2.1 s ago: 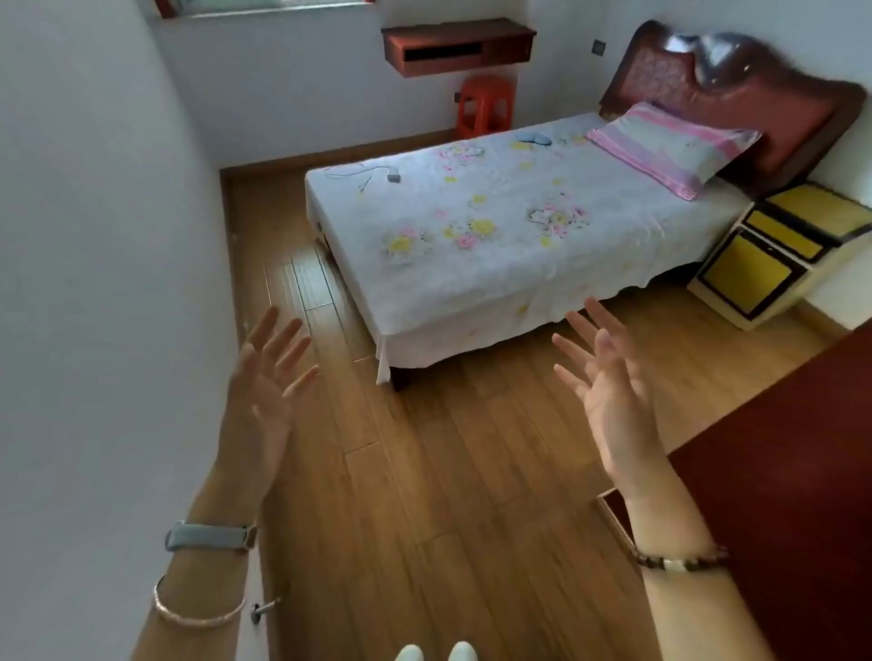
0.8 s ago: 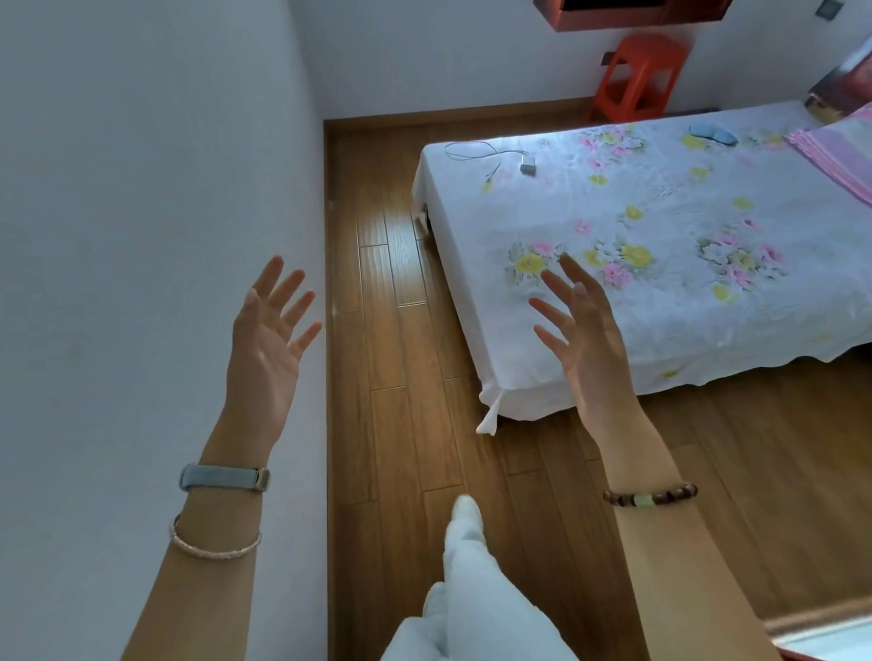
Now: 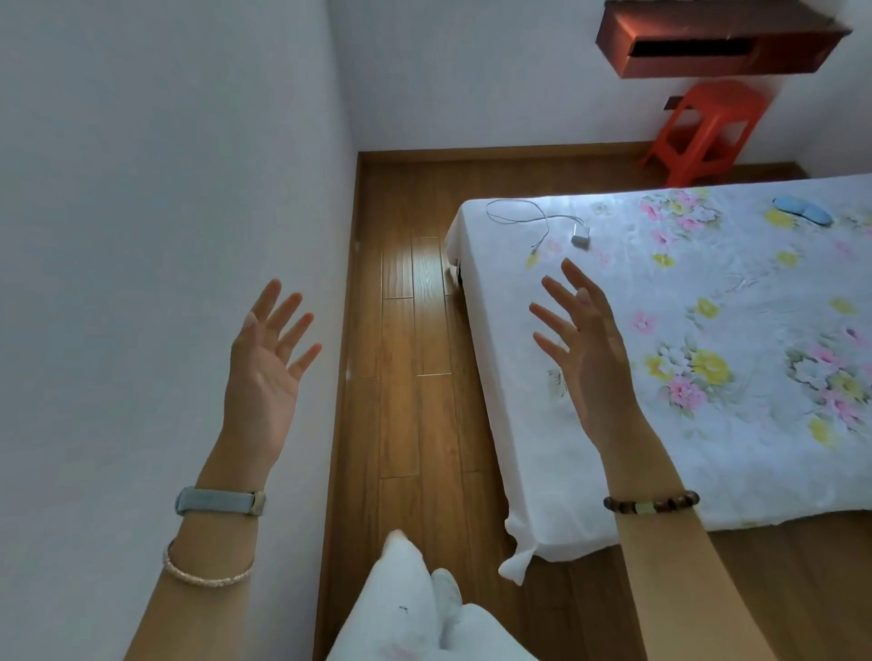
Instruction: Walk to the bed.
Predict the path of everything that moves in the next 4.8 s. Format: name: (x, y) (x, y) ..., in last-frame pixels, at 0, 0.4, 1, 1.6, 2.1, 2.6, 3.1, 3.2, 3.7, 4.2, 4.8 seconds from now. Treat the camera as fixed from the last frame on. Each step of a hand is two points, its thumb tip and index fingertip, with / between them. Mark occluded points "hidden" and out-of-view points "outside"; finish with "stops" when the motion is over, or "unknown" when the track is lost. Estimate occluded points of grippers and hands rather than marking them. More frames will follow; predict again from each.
left hand: (250, 316)/(281, 281) (285, 167)/(305, 151) (307, 55)/(322, 49) outside outside outside outside outside outside outside outside
right hand: (577, 293)/(561, 261) (526, 156)/(516, 140) (483, 54)/(477, 51) outside outside outside outside outside outside outside outside

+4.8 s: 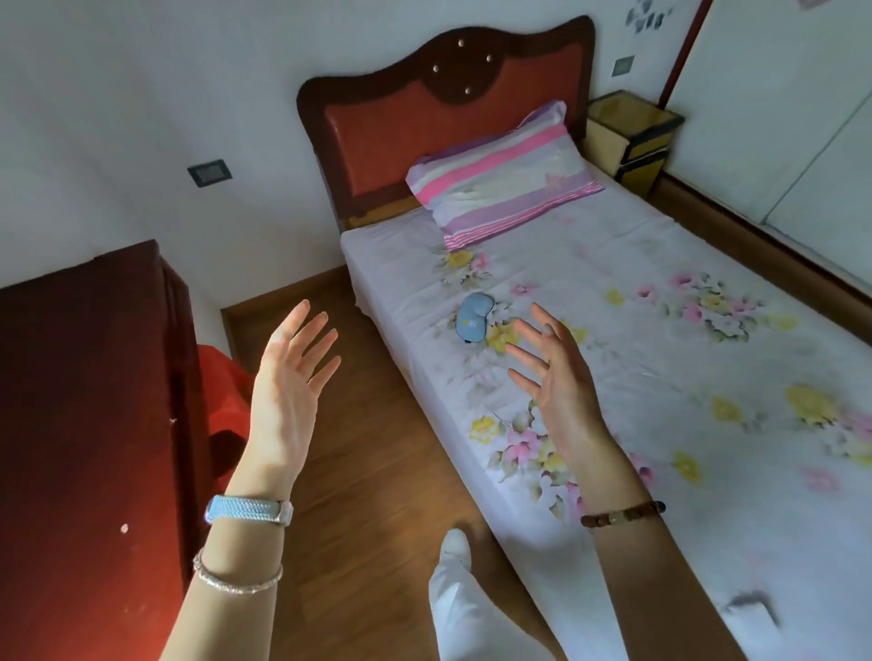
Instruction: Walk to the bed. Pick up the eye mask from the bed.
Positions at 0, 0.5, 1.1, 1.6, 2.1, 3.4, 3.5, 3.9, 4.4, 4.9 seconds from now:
blue eye mask: (473, 316) (473, 316) (473, 316) (473, 316) (471, 312) (498, 129) (502, 129) (512, 163) (522, 167) (522, 164)
left hand: (285, 331)/(306, 302) (354, 211)/(371, 202) (412, 202)/(419, 199) (446, 285)/(445, 282) (458, 314)/(459, 309) (468, 168)/(466, 192) (477, 156)/(492, 192) (517, 164)/(528, 174) (509, 146)/(529, 168) (512, 167)/(508, 174)
right hand: (538, 325)/(528, 304) (531, 234)/(526, 218) (508, 219)/(506, 219) (499, 279)/(501, 282) (490, 295)/(492, 300) (504, 123)/(514, 138) (507, 127)/(518, 141) (509, 169)/(514, 155) (528, 152)/(536, 154) (532, 164)/(542, 154)

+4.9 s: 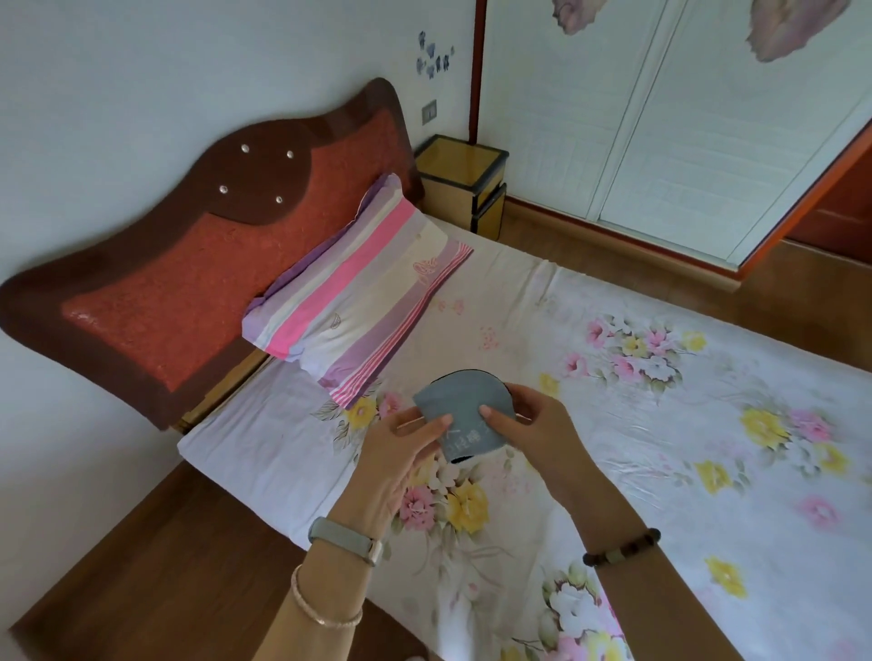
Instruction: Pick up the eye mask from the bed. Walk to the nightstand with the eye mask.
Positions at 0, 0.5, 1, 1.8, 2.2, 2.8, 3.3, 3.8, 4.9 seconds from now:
blue eye mask: (463, 413) (458, 423) (705, 645) hidden hidden hidden hidden hidden outside
left hand: (452, 425)/(438, 411) (433, 412)/(435, 400) (681, 612)/(678, 609) unknown
right hand: (480, 408)/(486, 386) (490, 414)/(475, 419) outside unknown

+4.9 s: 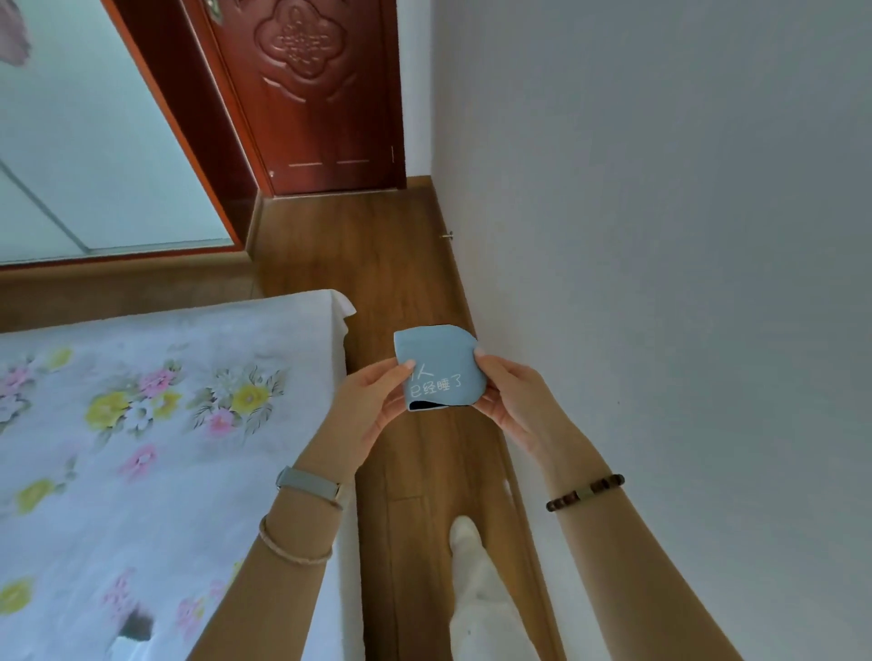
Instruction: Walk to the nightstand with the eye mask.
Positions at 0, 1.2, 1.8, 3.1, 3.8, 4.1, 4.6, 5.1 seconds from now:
blue eye mask: (440, 367) (337, 143) (306, 101) (128, 62) (6, 68) outside outside outside
left hand: (410, 365)/(417, 358) (319, 140)/(323, 148) (292, 98)/(292, 106) (115, 60)/(118, 71) outside outside outside outside
right hand: (474, 356)/(461, 359) (355, 132)/(352, 137) (320, 89)/(316, 96) (134, 51)/(131, 55) (6, 55)/(4, 64) outside outside outside

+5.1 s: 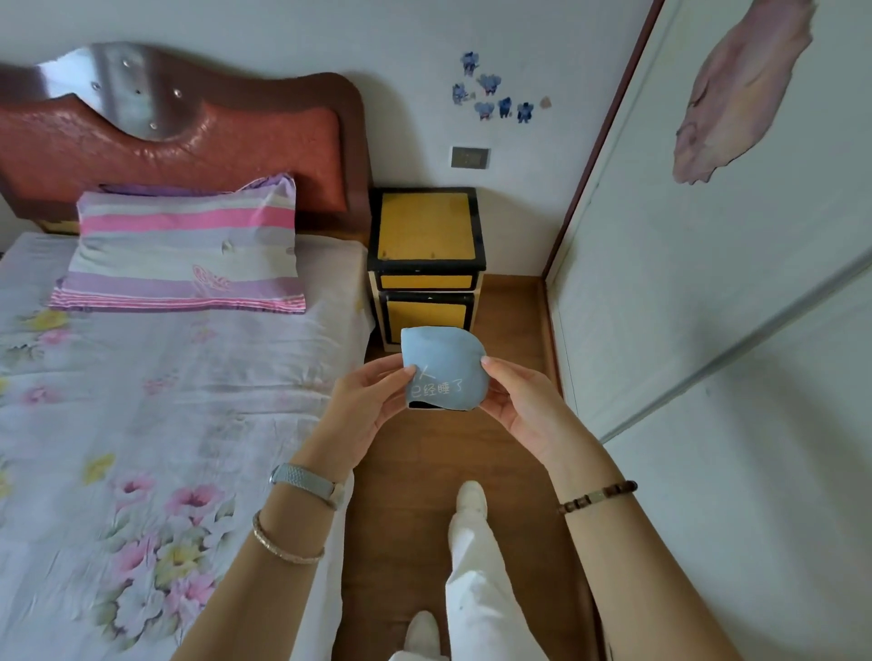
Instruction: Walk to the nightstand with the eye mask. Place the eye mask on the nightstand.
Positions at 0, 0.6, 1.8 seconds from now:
blue eye mask: (444, 368) (442, 222) (399, 204)
left hand: (409, 368)/(417, 359) (418, 220)/(421, 217) (386, 206)/(382, 207)
right hand: (484, 361)/(469, 358) (469, 214)/(458, 219) (416, 203)/(416, 201)

